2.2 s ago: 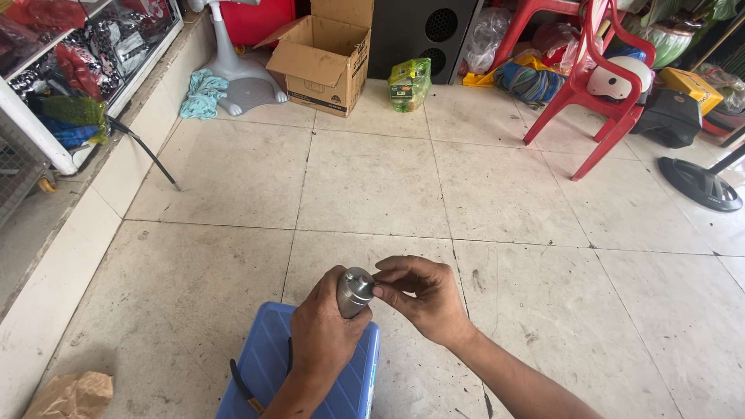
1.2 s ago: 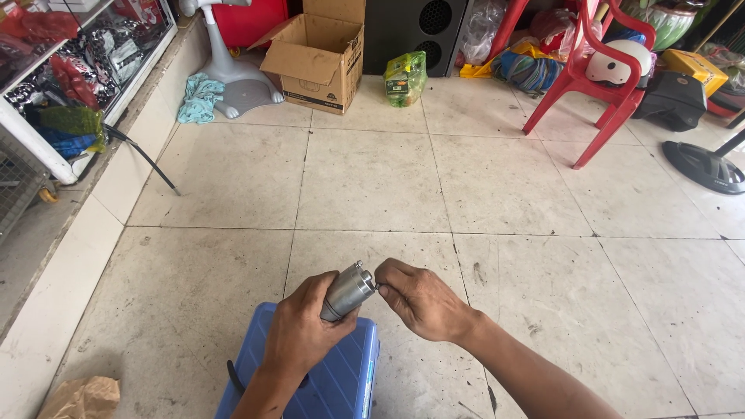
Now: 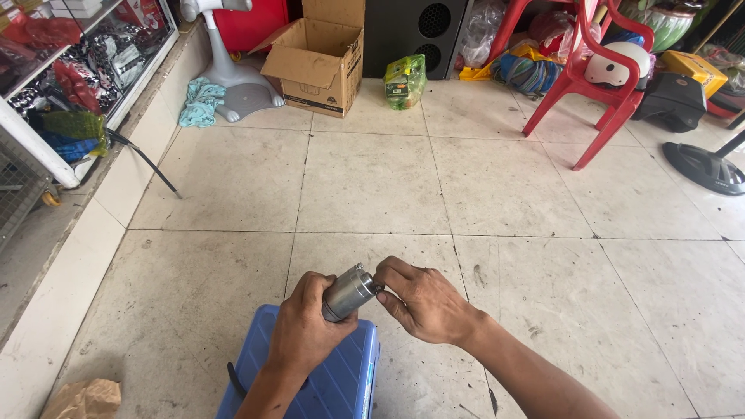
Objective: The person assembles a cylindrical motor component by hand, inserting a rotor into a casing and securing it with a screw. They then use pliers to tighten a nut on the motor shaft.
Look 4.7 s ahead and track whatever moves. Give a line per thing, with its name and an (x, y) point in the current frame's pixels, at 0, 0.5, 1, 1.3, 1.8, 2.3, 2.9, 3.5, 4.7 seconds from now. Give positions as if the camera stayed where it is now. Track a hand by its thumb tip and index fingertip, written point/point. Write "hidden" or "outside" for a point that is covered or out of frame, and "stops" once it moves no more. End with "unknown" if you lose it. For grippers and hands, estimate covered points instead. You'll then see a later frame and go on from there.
silver cylindrical motor: (347, 293) (345, 292) (343, 289) (345, 284) (340, 277) (341, 275) (343, 276) (346, 278) (254, 310)
left hand: (349, 311)/(330, 285) (345, 306)/(326, 284) (337, 300)/(325, 282) (339, 297)/(326, 279) (335, 289)/(323, 271) (335, 288)/(323, 270) (335, 288)/(326, 267) (333, 292)/(327, 272) (250, 340)/(222, 314)
right hand: (379, 292)/(379, 291) (371, 286)/(385, 306) (367, 283)/(378, 301) (367, 277)/(376, 293) (368, 270)/(376, 285) (371, 271)/(370, 271) (373, 269)/(370, 279) (372, 274)/(372, 289) (296, 328)/(298, 328)

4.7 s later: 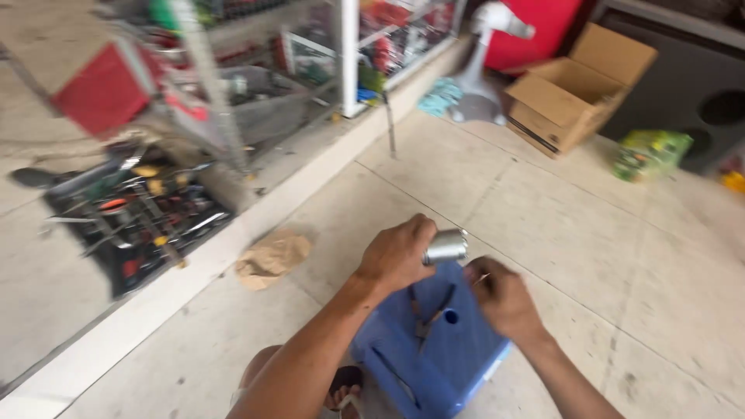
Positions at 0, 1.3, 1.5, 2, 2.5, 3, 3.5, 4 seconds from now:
silver cylindrical motor: (443, 247) (150, 237) (130, 247) outside (32, 256) (49, 240) (48, 242) (32, 234)
red and black handled pliers: hidden hidden hidden hidden hidden hidden (171, 200) (135, 146)
left hand: (428, 265)/(425, 235) (148, 233)/(161, 239) (134, 244)/(133, 246) (20, 314)/(1, 316) (60, 253)/(40, 255) (72, 241)/(52, 237) (68, 244)/(41, 238) (57, 233)/(40, 225)
right hand: (468, 276)/(466, 279) (432, 247)/(445, 244) (410, 248)/(409, 244) (250, 207)/(233, 206) (181, 216)/(187, 212) (173, 258)/(174, 260) (159, 187)/(164, 187) (115, 105)/(105, 99)

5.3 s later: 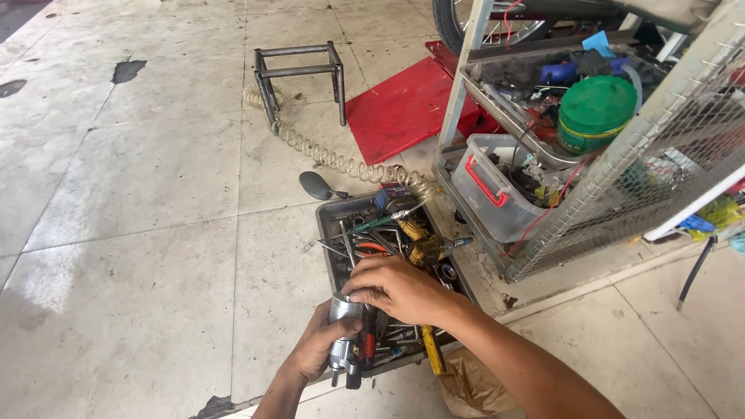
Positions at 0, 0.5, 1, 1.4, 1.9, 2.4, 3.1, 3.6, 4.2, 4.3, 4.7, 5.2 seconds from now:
left hand: (357, 325)/(352, 306) (366, 338)/(369, 317) (371, 343)/(368, 320) (363, 339)/(359, 317) (361, 343)/(359, 318) (361, 343)/(358, 319) (361, 336)/(358, 312) (332, 304)/(350, 306) (334, 299)/(353, 311) stops
right hand: (358, 302)/(344, 294) (365, 316)/(354, 307) (373, 319)/(356, 313) (373, 320)/(362, 315) (367, 323)/(359, 315) (364, 323)/(365, 318) (363, 310)/(354, 303) (352, 300)/(345, 288) (350, 308)/(344, 295) stops

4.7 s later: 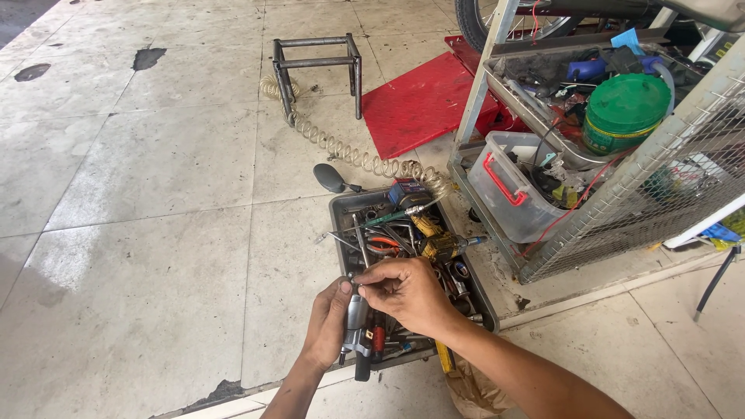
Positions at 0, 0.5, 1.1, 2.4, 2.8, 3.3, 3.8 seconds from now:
left hand: (347, 284)/(366, 298) (352, 284)/(366, 300) (346, 283)/(371, 298) (352, 284)/(369, 297) (357, 284)/(370, 294) stops

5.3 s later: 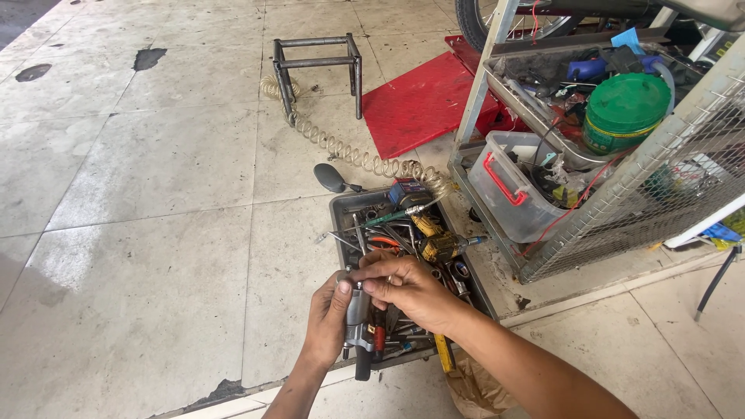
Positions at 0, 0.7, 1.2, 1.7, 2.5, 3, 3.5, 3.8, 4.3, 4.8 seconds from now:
silver cylindrical motor: (359, 313) (353, 301) (351, 299) stops
left hand: (347, 283)/(375, 280) (375, 324)/(375, 293) (377, 318)/(369, 289) (377, 318)/(367, 290) (364, 318)/(355, 284) (348, 305)/(341, 281) (348, 304)/(339, 283) (345, 304)/(339, 282) (344, 303)/(337, 283) (339, 304)/(335, 288)
right hand: (363, 291)/(354, 285) (360, 310)/(376, 293) (367, 301)/(362, 290) (364, 299)/(359, 292) (362, 307)/(367, 291) (373, 296)/(377, 298) (371, 295)/(371, 298) (370, 294)/(371, 297) (370, 297)/(370, 297) (366, 298)/(366, 305)

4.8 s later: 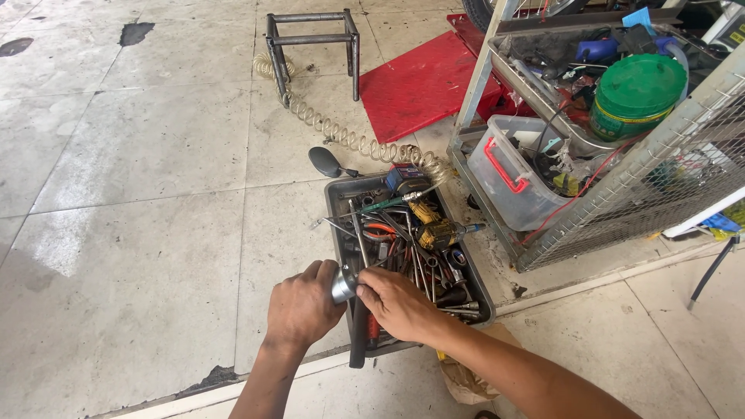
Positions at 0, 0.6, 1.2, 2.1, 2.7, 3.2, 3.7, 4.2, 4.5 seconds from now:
silver cylindrical motor: (342, 286) (355, 294) (354, 291) (359, 287) (356, 287) (325, 279) (296, 280) (313, 283) (321, 283)
red and black handled pliers: hidden hidden hidden hidden hidden hidden (391, 292) (390, 278) (396, 259)
left hand: (333, 294)/(328, 279) (347, 303)/(342, 277) (350, 304)/(345, 277) (353, 301)/(347, 276) (353, 302)/(347, 274) (343, 291)/(332, 276) (321, 279)/(313, 273) (337, 294)/(330, 270) (307, 254)/(335, 263)
right hand: (360, 288)/(360, 295) (368, 271)/(366, 273) (365, 267)/(366, 271) (366, 265)/(369, 268) (366, 264)/(365, 269) (399, 279)/(386, 268) (413, 282)/(403, 264) (381, 286)/(382, 295) (397, 281)/(385, 273)

